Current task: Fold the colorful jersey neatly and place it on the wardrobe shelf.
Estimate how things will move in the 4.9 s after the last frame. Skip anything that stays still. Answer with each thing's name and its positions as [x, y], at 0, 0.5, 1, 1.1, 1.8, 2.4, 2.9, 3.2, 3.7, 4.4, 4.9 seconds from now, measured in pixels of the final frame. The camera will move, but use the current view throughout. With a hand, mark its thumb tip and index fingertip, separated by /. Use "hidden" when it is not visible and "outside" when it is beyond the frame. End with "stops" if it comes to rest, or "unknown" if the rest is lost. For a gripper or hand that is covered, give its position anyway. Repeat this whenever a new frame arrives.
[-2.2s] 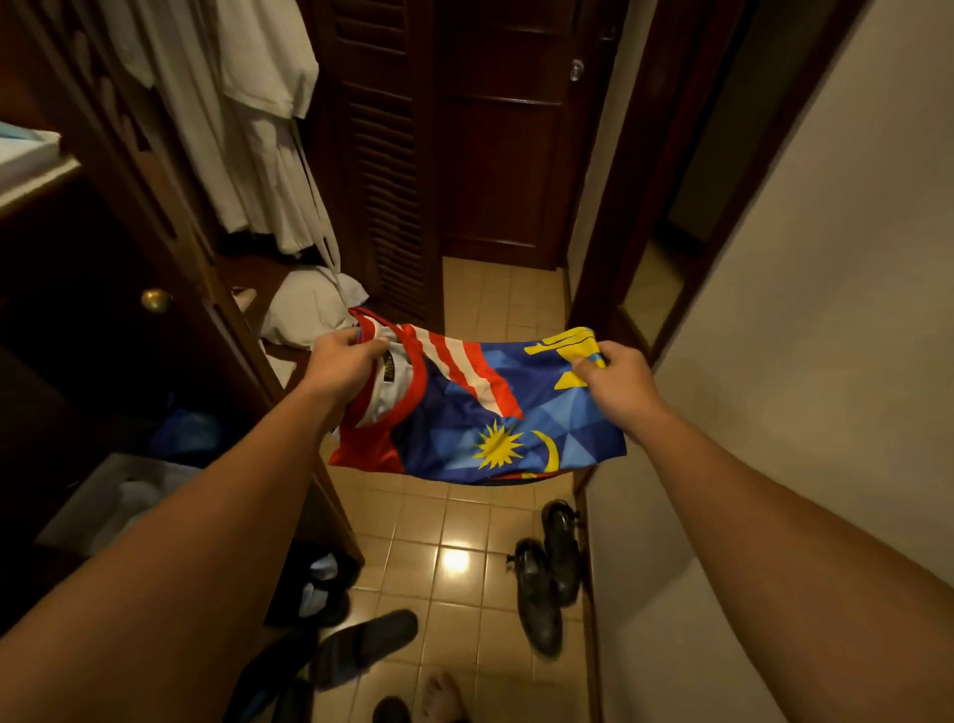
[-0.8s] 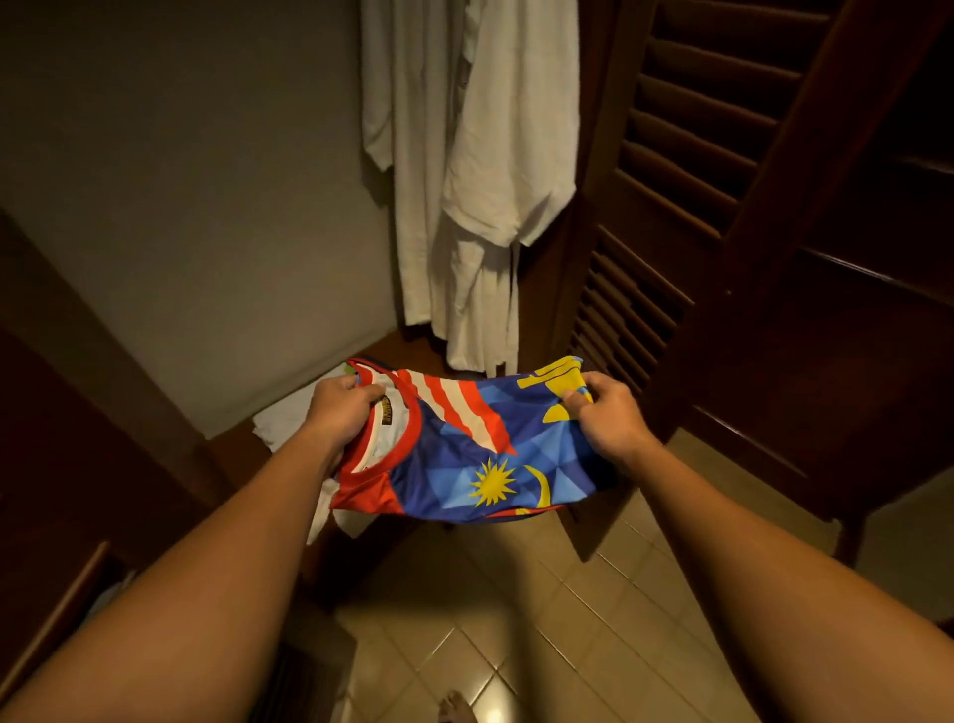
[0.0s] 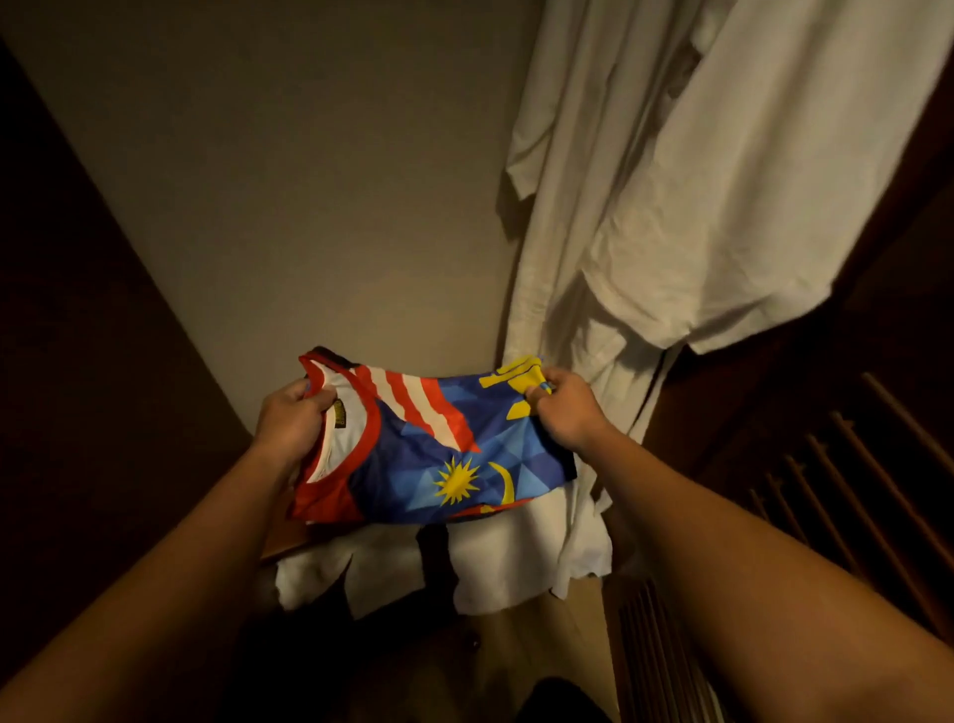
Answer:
colorful Malaysian flag jersey: [435, 444] [402, 493] [382, 477] [376, 465] [372, 456] [376, 460] [374, 461] stops
left hand: [331, 389]/[335, 381] [327, 477]/[331, 471] [309, 465]/[308, 455] [306, 455]/[308, 445] [320, 475]/[304, 465] [312, 481]/[294, 472] [369, 484]/[345, 459] [366, 492]/[347, 469] [356, 484]/[341, 464] [356, 462]/[339, 457] [294, 476]/[279, 463]
right hand: [530, 390]/[522, 394] [463, 448]/[462, 447] [436, 425]/[429, 426] [429, 415]/[423, 416] [429, 433]/[437, 440] [438, 444]/[444, 440] [405, 478]/[407, 442] [415, 485]/[411, 456] [414, 479]/[405, 450] [424, 442]/[428, 441] [377, 454]/[383, 440]

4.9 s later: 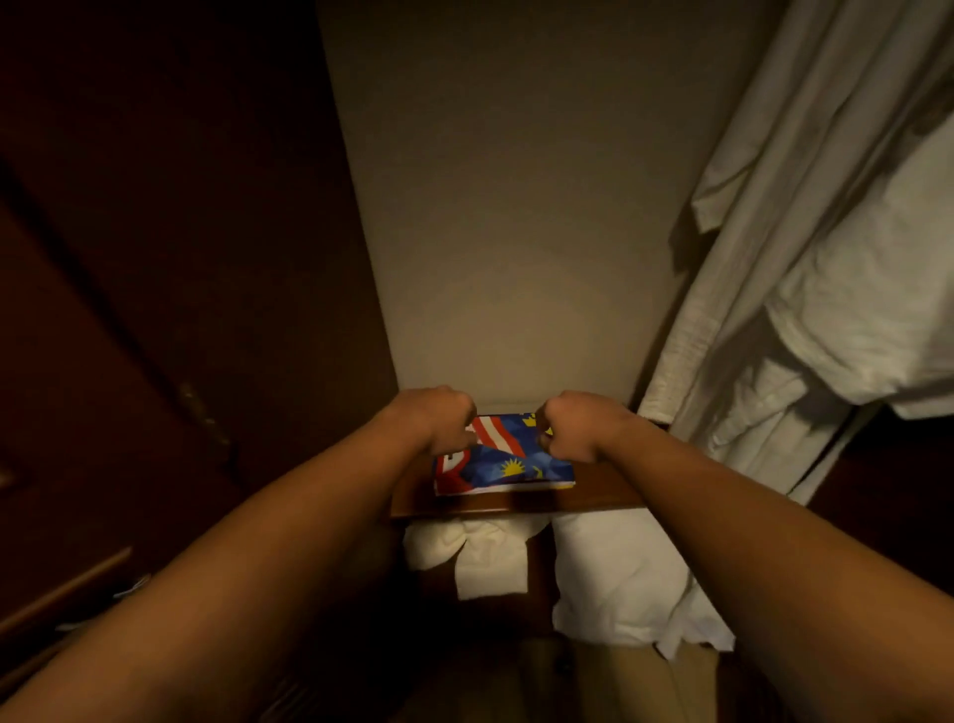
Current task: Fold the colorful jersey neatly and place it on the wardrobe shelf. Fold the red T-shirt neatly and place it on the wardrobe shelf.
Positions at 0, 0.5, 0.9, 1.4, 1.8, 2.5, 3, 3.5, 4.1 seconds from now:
left hand: [476, 437]/[462, 426] [375, 617]/[364, 586] outside outside unknown
right hand: [542, 436]/[545, 428] [477, 610]/[495, 599] outside outside outside unknown

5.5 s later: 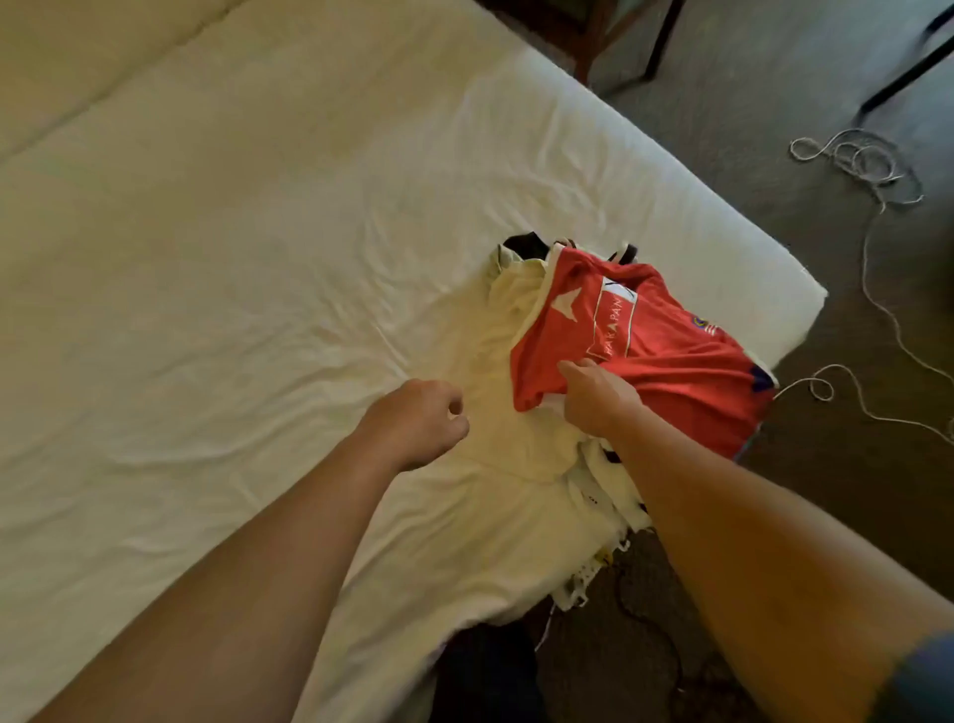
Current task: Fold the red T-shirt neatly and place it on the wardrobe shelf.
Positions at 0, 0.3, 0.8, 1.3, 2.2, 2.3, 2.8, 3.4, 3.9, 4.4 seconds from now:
red T-shirt with blue pattern: [648, 355] [656, 340] [475, 490] hidden hidden hidden hidden hidden hidden hidden
left hand: [465, 417]/[457, 417] [441, 413]/[432, 416] [266, 465]/[255, 409] unknown
right hand: [580, 397]/[565, 375] [567, 343]/[575, 351] [220, 318]/[253, 394] unknown

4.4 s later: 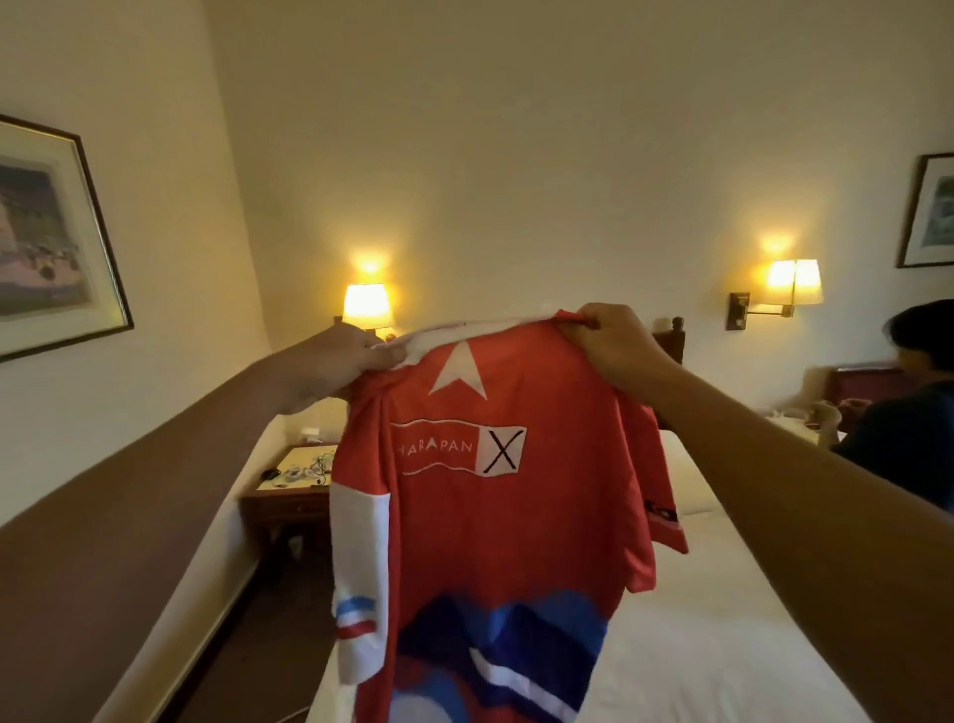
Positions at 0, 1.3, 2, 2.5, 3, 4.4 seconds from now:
red T-shirt with blue pattern: [495, 544] [516, 546] [507, 510] [486, 515] [460, 522] [402, 590]
left hand: [416, 350]/[394, 381] [445, 403]/[452, 403] [467, 333]/[464, 341] unknown
right hand: [560, 319]/[564, 340] [588, 374]/[570, 369] [517, 404]/[520, 402] unknown

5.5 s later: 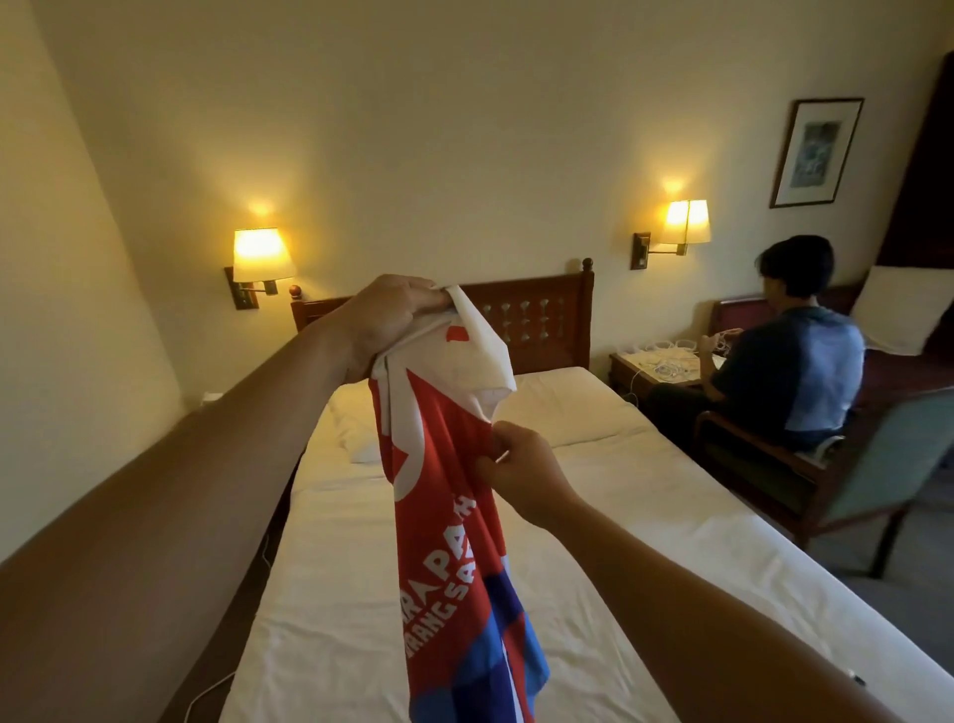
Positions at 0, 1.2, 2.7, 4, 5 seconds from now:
red T-shirt with blue pattern: [455, 537] [456, 574] [433, 531] [459, 678] [449, 686]
left hand: [451, 291]/[465, 313] [422, 420]/[431, 430] [326, 476]/[320, 480] outside outside
right hand: [482, 459]/[477, 459] [515, 464]/[507, 466] [540, 451]/[532, 448] outside outside

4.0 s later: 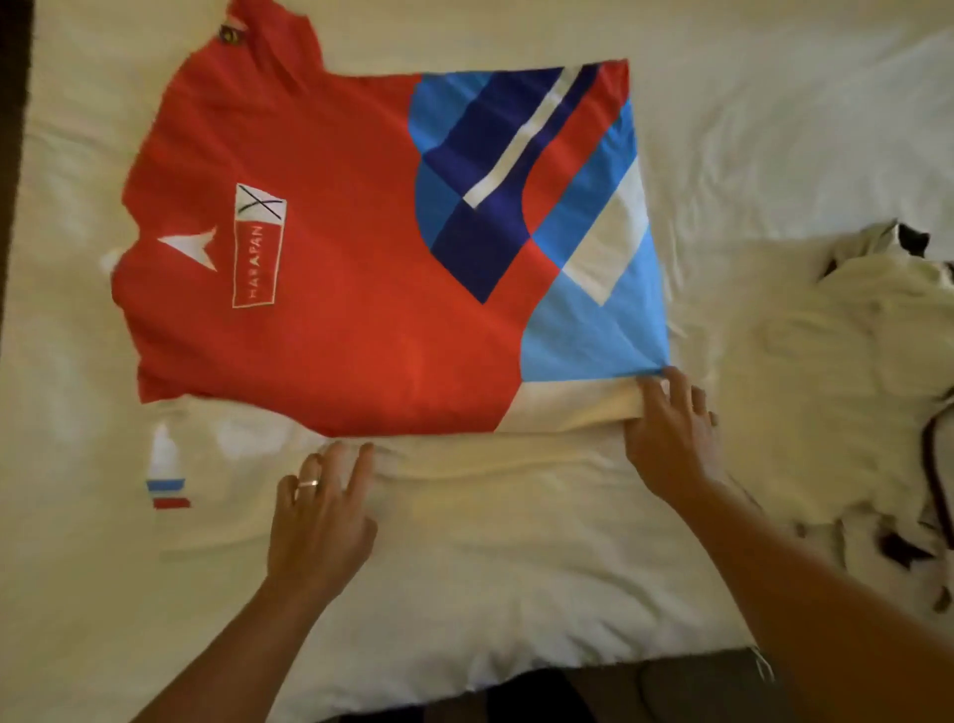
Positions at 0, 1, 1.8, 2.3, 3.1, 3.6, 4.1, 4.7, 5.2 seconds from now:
red T-shirt with blue pattern: [395, 250] [375, 262] [296, 269] [298, 273] [327, 263] [340, 283] [240, 249] [283, 271] [336, 267]
left hand: [342, 539]/[354, 465] [254, 422]/[239, 403] [167, 508]/[173, 533] [182, 566]/[186, 556] [102, 299]/[123, 332] [123, 337]/[126, 337] [133, 411]/[132, 421] [185, 513]/[155, 543] [273, 497]/[251, 478]
right hand: [643, 431]/[648, 393] [485, 444]/[486, 428] [255, 498]/[267, 486] [280, 526]/[291, 531] [189, 233]/[197, 245] [135, 181]/[135, 180] [163, 240]/[153, 216] [289, 493]/[296, 512] [429, 475]/[436, 478]

